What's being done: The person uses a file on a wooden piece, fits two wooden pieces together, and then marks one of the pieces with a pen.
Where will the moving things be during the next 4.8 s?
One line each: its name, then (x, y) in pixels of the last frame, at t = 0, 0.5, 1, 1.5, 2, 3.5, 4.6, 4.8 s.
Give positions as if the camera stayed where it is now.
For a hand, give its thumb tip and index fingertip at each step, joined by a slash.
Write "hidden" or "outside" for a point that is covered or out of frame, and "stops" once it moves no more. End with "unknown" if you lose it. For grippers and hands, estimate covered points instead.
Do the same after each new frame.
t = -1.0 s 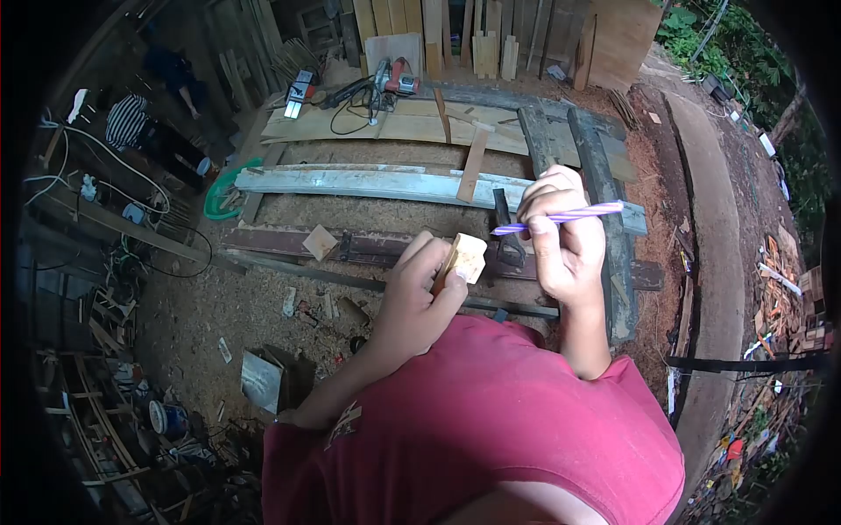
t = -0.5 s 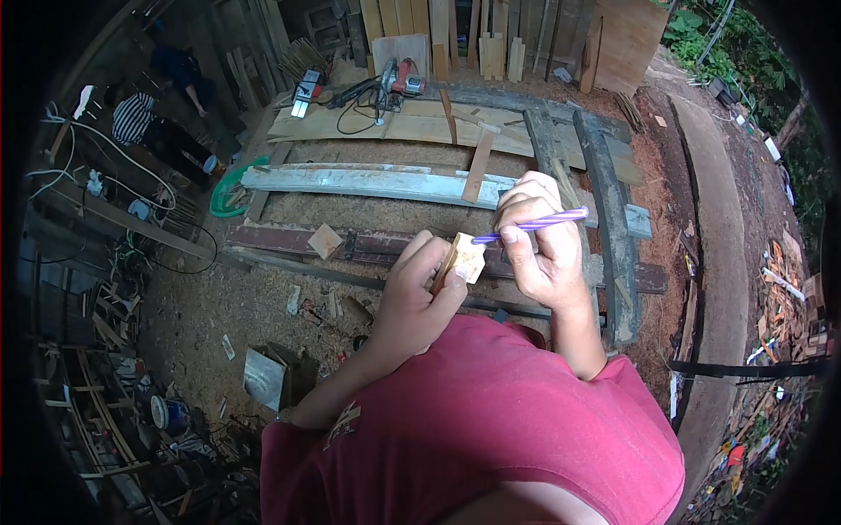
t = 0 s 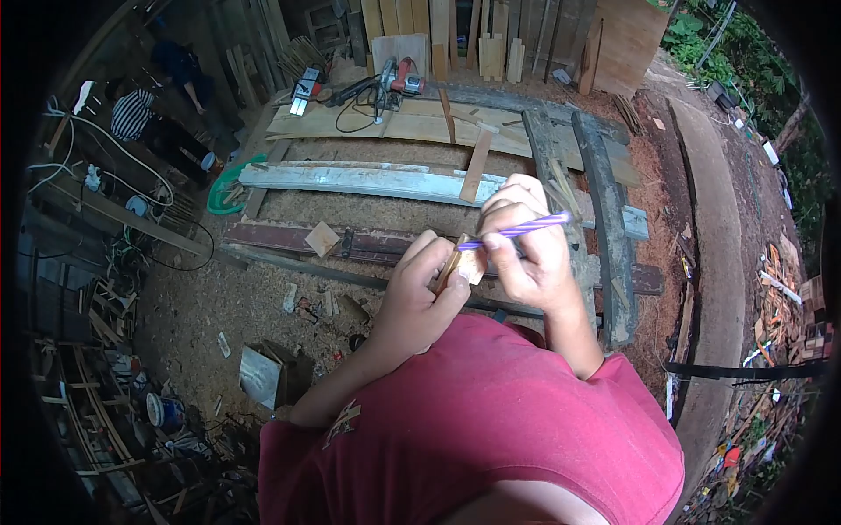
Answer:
purple striped pen: (515, 231) (527, 227) (517, 234) (536, 227) (544, 223) (526, 247) (528, 238) (527, 237)
right hand: (483, 238)/(486, 234) (495, 234)/(500, 229) (484, 241)/(485, 239) (500, 233)/(505, 231) (518, 219)/(516, 224) (493, 252)/(500, 251) (493, 247)/(497, 243) (493, 245)/(499, 241)

